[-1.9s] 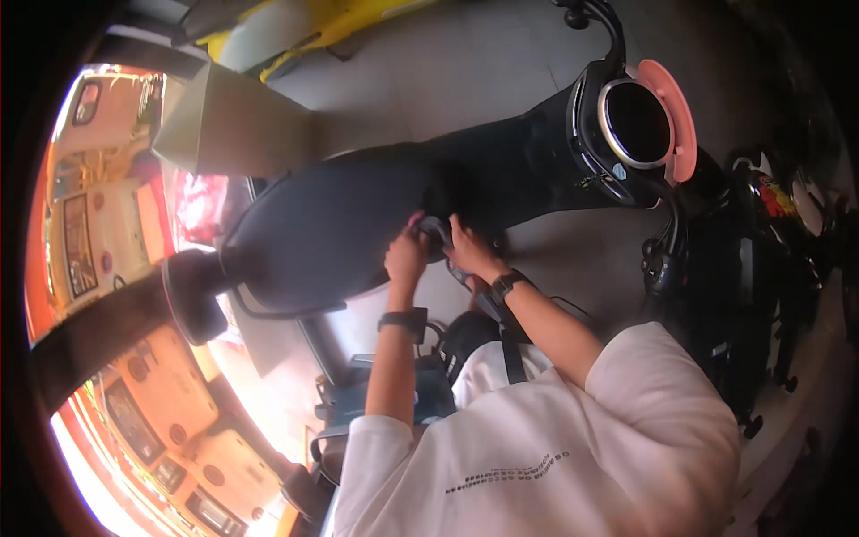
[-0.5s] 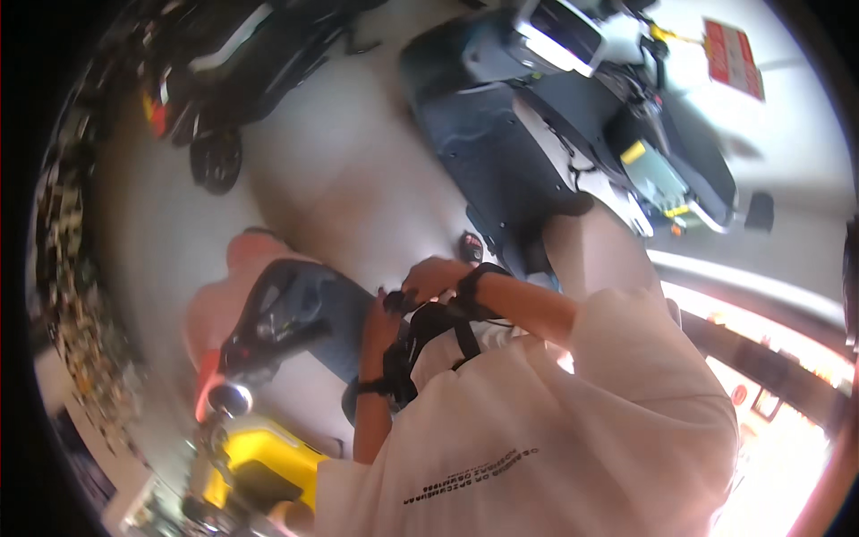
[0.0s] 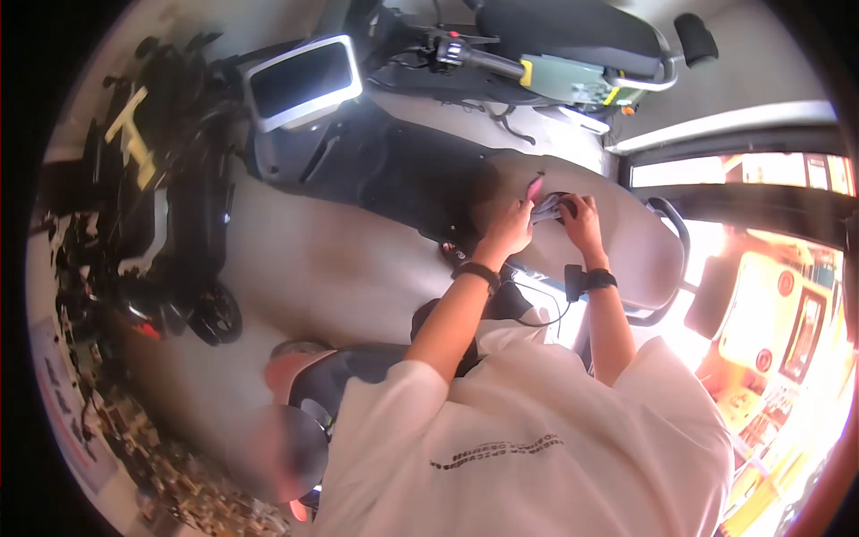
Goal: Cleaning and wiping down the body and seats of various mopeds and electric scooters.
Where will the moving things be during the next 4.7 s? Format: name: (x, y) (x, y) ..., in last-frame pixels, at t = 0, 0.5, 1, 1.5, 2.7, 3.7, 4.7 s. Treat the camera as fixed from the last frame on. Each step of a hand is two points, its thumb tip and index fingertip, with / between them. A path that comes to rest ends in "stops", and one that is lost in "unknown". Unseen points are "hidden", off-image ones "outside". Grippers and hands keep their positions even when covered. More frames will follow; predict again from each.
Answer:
pink and grey cleaning cloth: (545, 203) (483, 192) (547, 219) (541, 214) (495, 174) (658, 259) (494, 219)
left hand: (529, 224)/(528, 209) (466, 206)/(461, 194) (518, 225)/(521, 216) (533, 229)/(539, 209) (475, 177)/(478, 167) (646, 270)/(651, 261) (483, 224)/(482, 217)
right hand: (563, 207)/(564, 198) (506, 197)/(508, 184) (577, 216)/(566, 211) (542, 227)/(540, 211) (500, 191)/(503, 165) (659, 289)/(670, 276) (514, 245)/(514, 230)

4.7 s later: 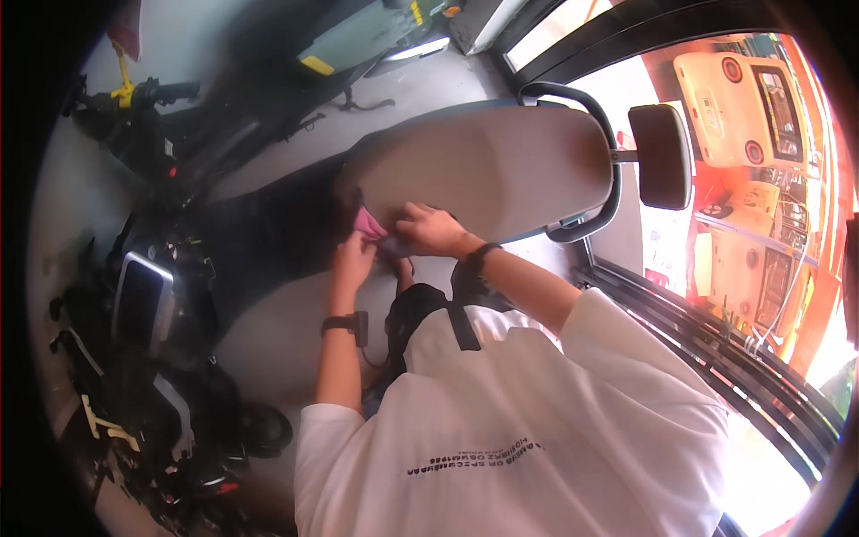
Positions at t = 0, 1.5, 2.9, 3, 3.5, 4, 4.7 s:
pink and grey cleaning cloth: (380, 232) (577, 216) (576, 211) (571, 220) (544, 125) (539, 118) (497, 122)
left hand: (374, 244)/(369, 237) (560, 233)/(555, 232) (577, 213)/(569, 204) (565, 223)/(562, 213) (565, 159)/(558, 136) (534, 143)/(528, 118) (493, 152)/(490, 136)
right hand: (414, 243)/(404, 230) (601, 223)/(601, 208) (588, 222)/(586, 211) (588, 222)/(585, 206) (556, 107)/(553, 94) (559, 97)/(556, 93) (511, 95)/(505, 88)

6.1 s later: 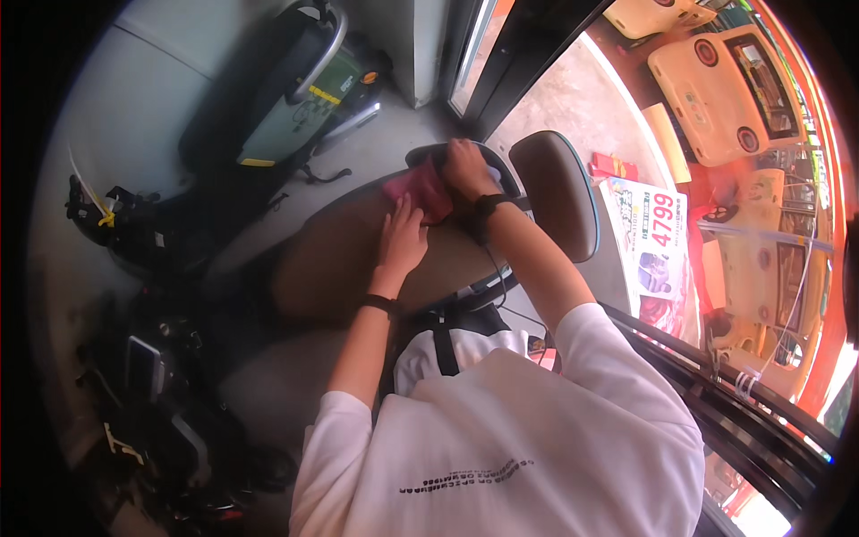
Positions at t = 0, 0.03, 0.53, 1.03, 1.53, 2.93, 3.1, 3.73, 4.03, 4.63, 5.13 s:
pink and grey cleaning cloth: (423, 188) (425, 186) (422, 196) (446, 179) (378, 198) (447, 172) (427, 178) (466, 150) (475, 154) (402, 177) (481, 174)
left hand: (423, 228)/(419, 217) (425, 226)/(421, 215) (426, 236)/(420, 224) (467, 218)/(446, 203) (393, 229)/(379, 226) (434, 206)/(444, 177) (410, 211)/(419, 184) (462, 166)/(456, 163) (457, 161)/(453, 161) (375, 202)/(385, 177) (472, 185)/(488, 170)
right hand: (449, 157)/(449, 152) (457, 155)/(457, 151) (452, 157)/(448, 145) (476, 147)/(473, 139) (405, 165)/(401, 157) (471, 147)/(468, 144) (445, 152)/(443, 148) (476, 162)/(480, 160) (479, 182)/(493, 167) (426, 172)/(428, 171) (482, 205)/(501, 179)

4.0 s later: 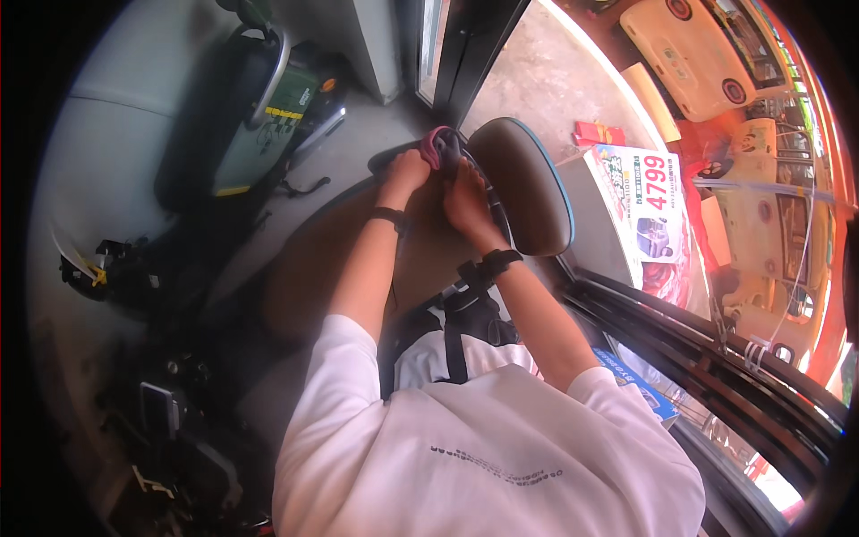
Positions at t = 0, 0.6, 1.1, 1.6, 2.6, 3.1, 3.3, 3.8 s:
pink and grey cleaning cloth: (442, 149) (370, 186) (449, 170) (414, 217) (370, 259) (320, 320) (301, 328) (340, 297)
left hand: (424, 159)/(422, 160) (348, 214)/(354, 188) (440, 184)/(455, 165) (392, 254)/(396, 254) (377, 291)/(361, 270) (321, 332)/(314, 319) (300, 339)/(297, 327) (326, 319)/(328, 311)
right hand: (448, 178)/(461, 161) (394, 176)/(397, 174) (456, 201)/(471, 172) (441, 246)/(446, 217) (393, 250)/(386, 232) (335, 317)/(325, 303) (321, 332)/(310, 318) (373, 316)/(365, 302)

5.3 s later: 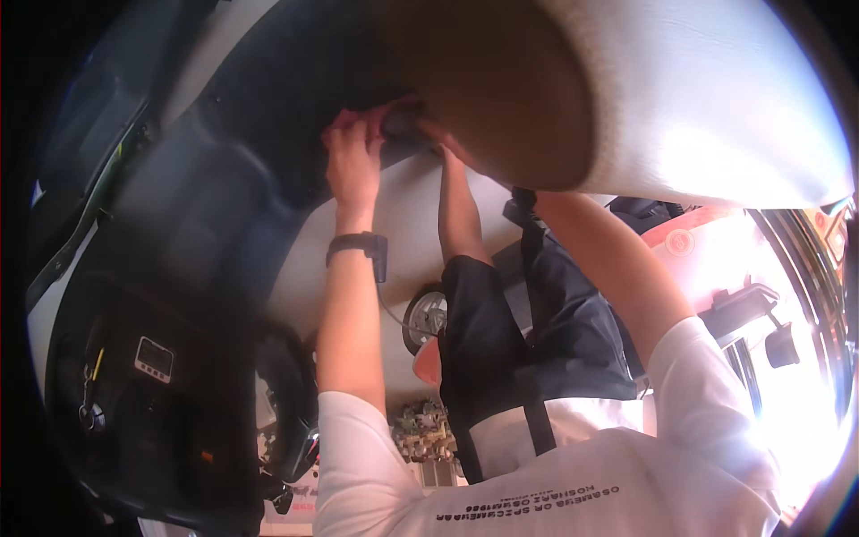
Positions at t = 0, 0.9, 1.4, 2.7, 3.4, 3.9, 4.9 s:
pink and grey cleaning cloth: (383, 122) (339, 139) (371, 167) (328, 135) (360, 139) (331, 27) (361, 89)
left hand: (379, 139)/(369, 122) (352, 151)/(339, 148) (355, 171)/(349, 163) (360, 151)/(325, 124) (374, 171)/(348, 133) (365, 53)/(350, 15) (415, 120)/(399, 77)
right hand: (446, 134)/(433, 113) (368, 132)/(355, 122) (409, 142)/(390, 127) (410, 122)/(389, 100) unknown

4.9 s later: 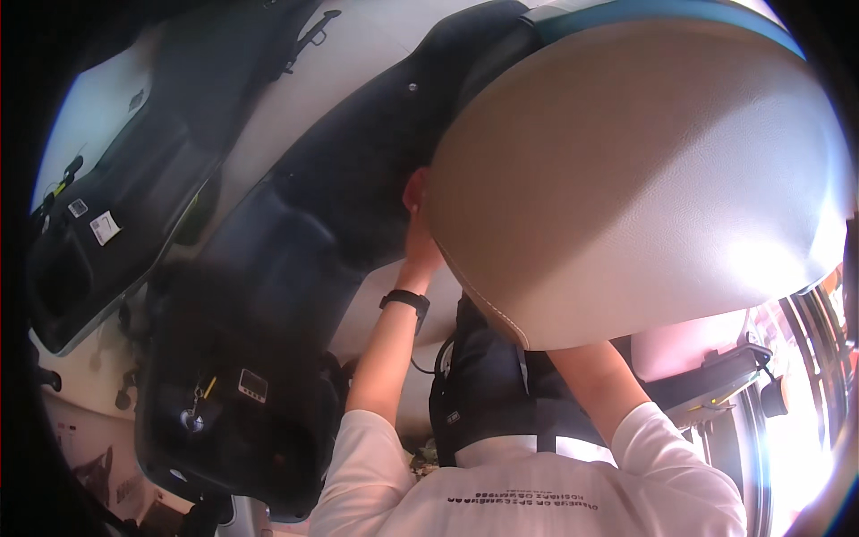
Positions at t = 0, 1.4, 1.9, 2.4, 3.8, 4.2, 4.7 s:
pink and grey cleaning cloth: (417, 188) (385, 213) (403, 221) (382, 186) (421, 219) (372, 198) (396, 261)
left hand: (459, 218)/(448, 182) (397, 225)/(365, 202) (420, 245)/(394, 212) (393, 194)/(369, 163) (436, 240)/(419, 207) (387, 225)/(355, 203) (423, 263)/(411, 243)
right hand: (509, 236)/(507, 202) (429, 208)/(429, 174) (452, 228)/(455, 187) (467, 201)/(474, 174) (455, 241)/(468, 205) (408, 183)/(411, 151) (422, 255)/(397, 244)

